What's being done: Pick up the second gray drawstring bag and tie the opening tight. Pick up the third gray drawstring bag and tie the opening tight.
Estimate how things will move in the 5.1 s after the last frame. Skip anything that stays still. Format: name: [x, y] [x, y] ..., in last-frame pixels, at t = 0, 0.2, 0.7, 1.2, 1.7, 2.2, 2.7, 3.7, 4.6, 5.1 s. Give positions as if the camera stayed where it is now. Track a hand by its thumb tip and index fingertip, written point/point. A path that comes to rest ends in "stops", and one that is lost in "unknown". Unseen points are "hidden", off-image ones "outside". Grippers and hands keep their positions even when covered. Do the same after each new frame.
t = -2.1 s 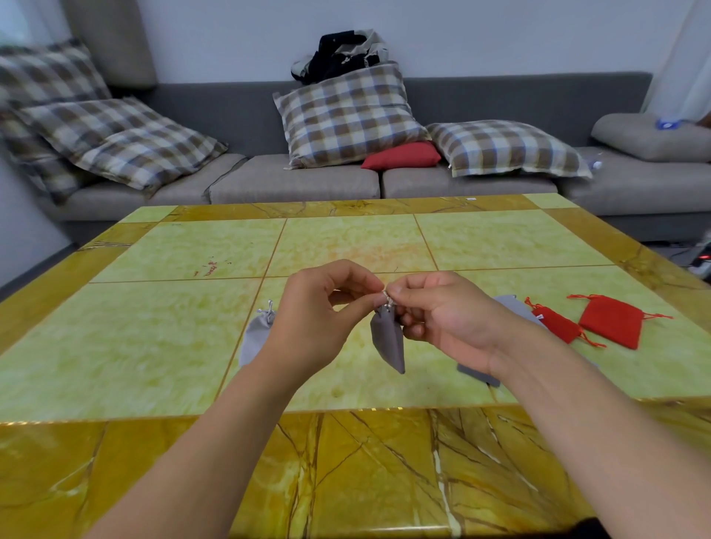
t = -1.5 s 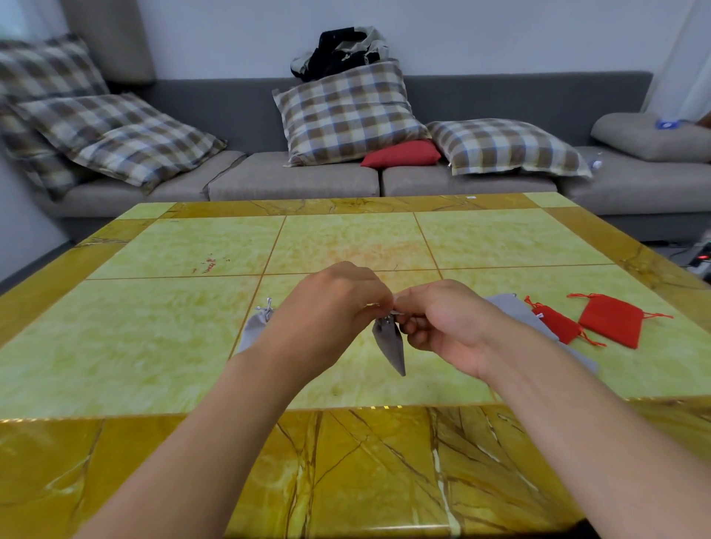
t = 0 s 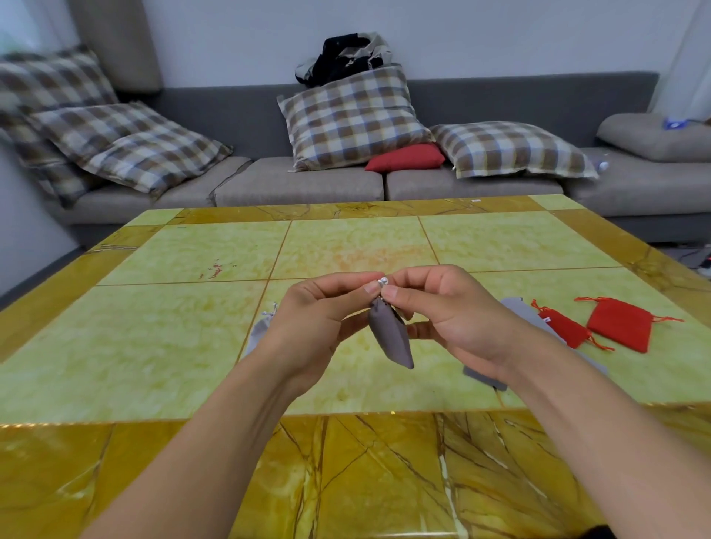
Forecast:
small dark gray drawstring bag: [390, 332] [392, 337] [397, 346] [402, 345] [408, 351] [403, 342] [387, 328] [375, 309] [311, 323] [273, 331]
small dark gray drawstring bag: [484, 378] [484, 378] [484, 378] hidden hidden hidden hidden hidden [490, 366] [436, 314]
left hand: [375, 288]/[386, 282] [370, 290]/[380, 282] [378, 299]/[384, 293] [382, 300]/[391, 292] [391, 313]/[396, 309] [390, 302]/[384, 305] [381, 291]/[383, 292] [369, 273]/[370, 274] [309, 315]/[282, 282] [403, 332]/[385, 301]
right hand: [382, 291]/[372, 302] [381, 292]/[372, 306] [383, 295]/[376, 312] [382, 279]/[373, 305] [385, 298]/[382, 318] [388, 287]/[382, 306] [399, 273]/[394, 299] [403, 262]/[395, 286] [472, 378]/[478, 350] [430, 303]/[435, 298]

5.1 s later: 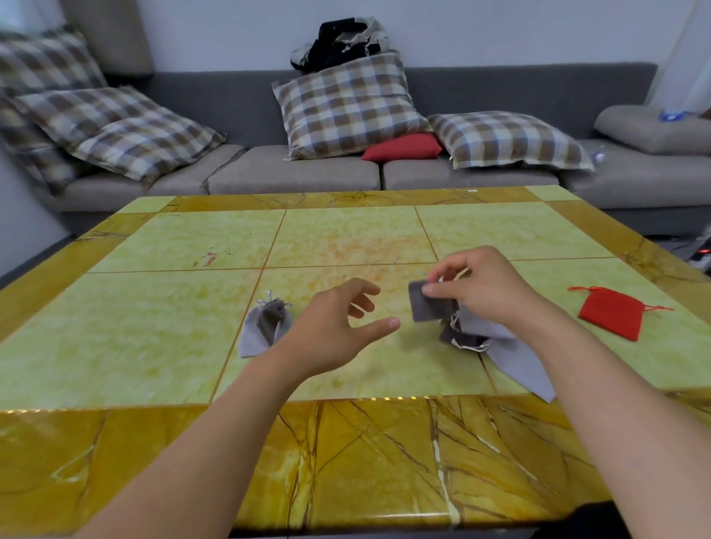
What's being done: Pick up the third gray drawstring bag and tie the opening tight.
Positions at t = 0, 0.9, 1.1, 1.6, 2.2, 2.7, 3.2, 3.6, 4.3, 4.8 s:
small dark gray drawstring bag: [431, 301] [365, 277] [367, 279] [377, 287] [378, 272] [370, 283] [366, 288] [361, 311] [383, 343] [380, 327]
left hand: [398, 319]/[381, 288] [383, 269]/[395, 292] [346, 257]/[384, 285] [342, 253]/[346, 286] [328, 244]/[332, 271] [320, 228]/[319, 248] [365, 255]/[369, 233] [361, 253]/[380, 255] [404, 284]/[403, 311] [374, 274]/[388, 293]
right hand: [425, 291]/[430, 286] [387, 283]/[382, 282] [387, 279]/[379, 277] [411, 254]/[407, 255] [434, 240]/[429, 228] [418, 229]/[412, 211] [381, 262]/[375, 242] [402, 249]/[392, 243] [385, 260]/[380, 269] [391, 272]/[389, 280]

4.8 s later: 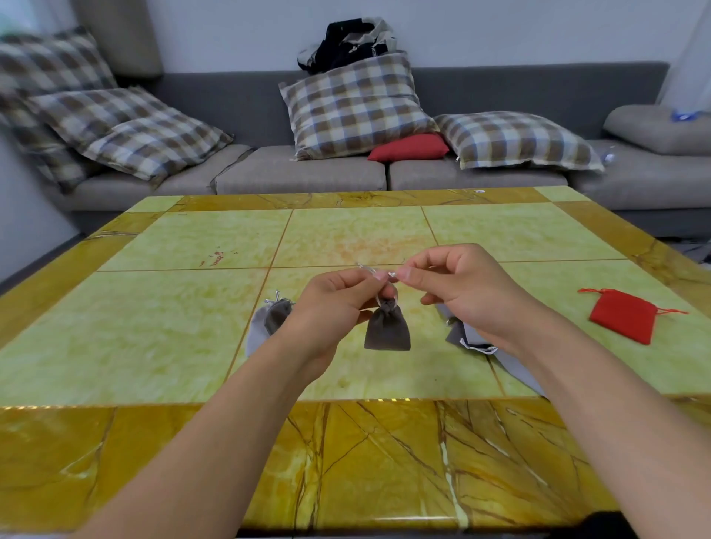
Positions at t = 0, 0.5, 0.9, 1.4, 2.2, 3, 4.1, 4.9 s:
small dark gray drawstring bag: [388, 328] [388, 329] [396, 331] [384, 289] [397, 298] [409, 321] [376, 327] [394, 346]
left hand: [382, 274]/[396, 294] [385, 278]/[391, 268] [386, 271]/[389, 263] [341, 238]/[363, 245] [344, 232]/[349, 250] [395, 295]/[395, 310] [384, 276]/[400, 285] [388, 299]/[401, 305]
right hand: [399, 273]/[397, 281] [389, 296]/[396, 279] [390, 283]/[382, 281] [413, 241]/[406, 267] [417, 223]/[440, 244] [398, 286]/[397, 277] [396, 295]/[408, 304] [395, 302]/[394, 302]

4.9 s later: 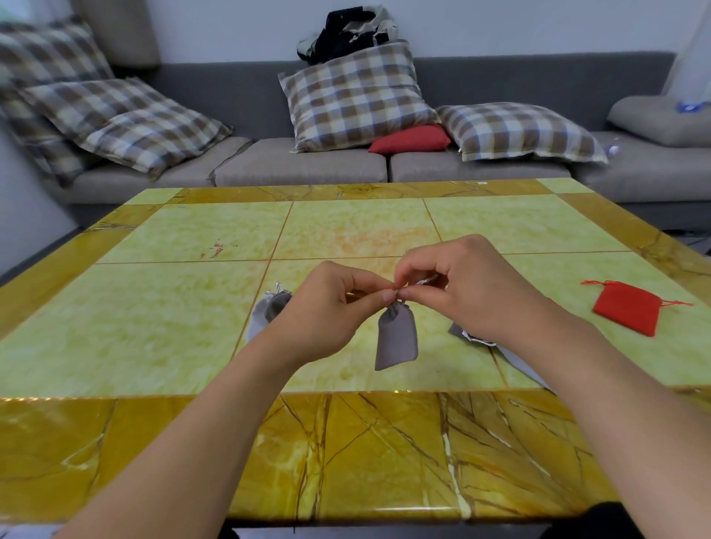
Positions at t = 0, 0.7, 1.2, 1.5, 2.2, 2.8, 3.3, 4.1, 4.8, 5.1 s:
small dark gray drawstring bag: [397, 337] [370, 316] [381, 333] [405, 334] [392, 309] [393, 307] [392, 312] [402, 308] [396, 312] [392, 293]
left hand: [390, 290]/[403, 296] [382, 274]/[375, 255] [397, 297]/[393, 271] [401, 288]/[397, 262] [392, 265]/[395, 257] [379, 261]/[389, 267] [385, 264]/[391, 267] [383, 267]/[383, 258] [388, 268]/[397, 261] [384, 249]/[390, 252]
right hand: [398, 293]/[397, 293] [396, 277]/[395, 266] [389, 297]/[386, 289] [404, 280]/[398, 275] [398, 265]/[392, 274] [394, 274]/[393, 275] [394, 277]/[391, 281] [392, 269]/[377, 279] [397, 266]/[398, 277] [398, 250]/[394, 255]

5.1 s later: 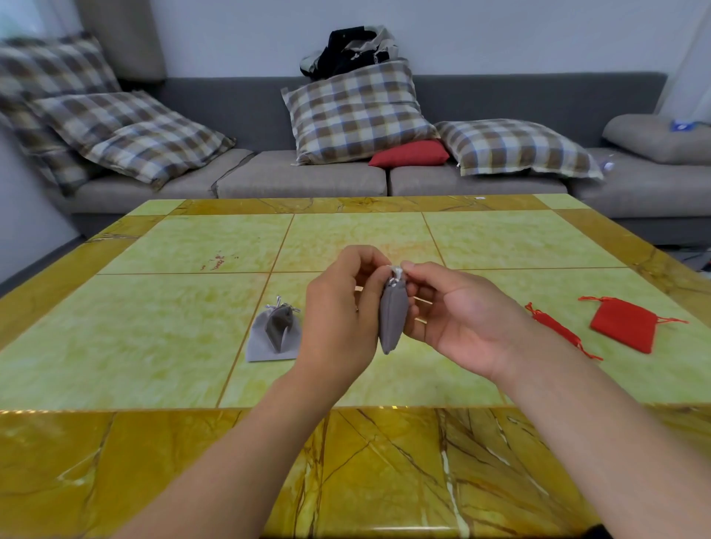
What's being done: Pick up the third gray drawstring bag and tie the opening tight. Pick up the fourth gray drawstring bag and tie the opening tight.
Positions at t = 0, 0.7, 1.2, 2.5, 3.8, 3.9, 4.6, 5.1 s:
small dark gray drawstring bag: [392, 313] [376, 294] [356, 308] [288, 309] stops
small dark gray drawstring bag: [455, 346] [455, 346] [455, 346] [448, 270] [394, 325] [388, 318] [385, 289] [383, 291]
left hand: [384, 266]/[390, 269] [349, 251]/[369, 264] [363, 321]/[347, 295] [403, 285]/[386, 281] [371, 306]/[365, 319] [364, 296]/[358, 319] [326, 249]/[326, 277] [338, 241]/[333, 270]
right hand: [397, 268]/[394, 272] [403, 259]/[392, 274] [408, 281]/[395, 293] [459, 249]/[459, 253] [416, 269]/[414, 279] [416, 270]/[418, 283] [445, 252]/[459, 268] [437, 239]/[453, 262]

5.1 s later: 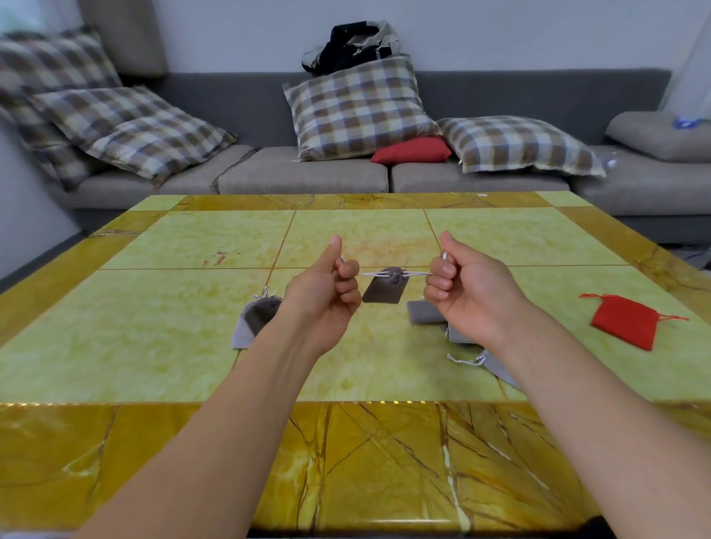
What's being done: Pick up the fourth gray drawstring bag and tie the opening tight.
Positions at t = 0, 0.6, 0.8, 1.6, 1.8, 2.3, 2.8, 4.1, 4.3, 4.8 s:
small dark gray drawstring bag: [386, 286] [406, 315] [408, 310] [383, 318] [384, 321] [404, 330] [417, 327] [386, 307] [379, 246] [378, 275]
left hand: [341, 236]/[335, 265] [380, 272]/[386, 262] [381, 276]/[394, 280] [386, 267]/[392, 287] [392, 273]/[396, 290] [393, 283]/[395, 275] [394, 276]/[398, 270] [338, 246]/[355, 265] [334, 236]/[350, 256] [361, 298]/[374, 292]
right hand: [439, 235]/[455, 257] [409, 260]/[406, 243] [405, 262]/[402, 259] [401, 283]/[391, 271] [390, 297]/[384, 289] [391, 294]/[403, 308] [395, 276]/[403, 278] [421, 252]/[410, 249] [422, 249]/[408, 250] [389, 296]/[409, 315]

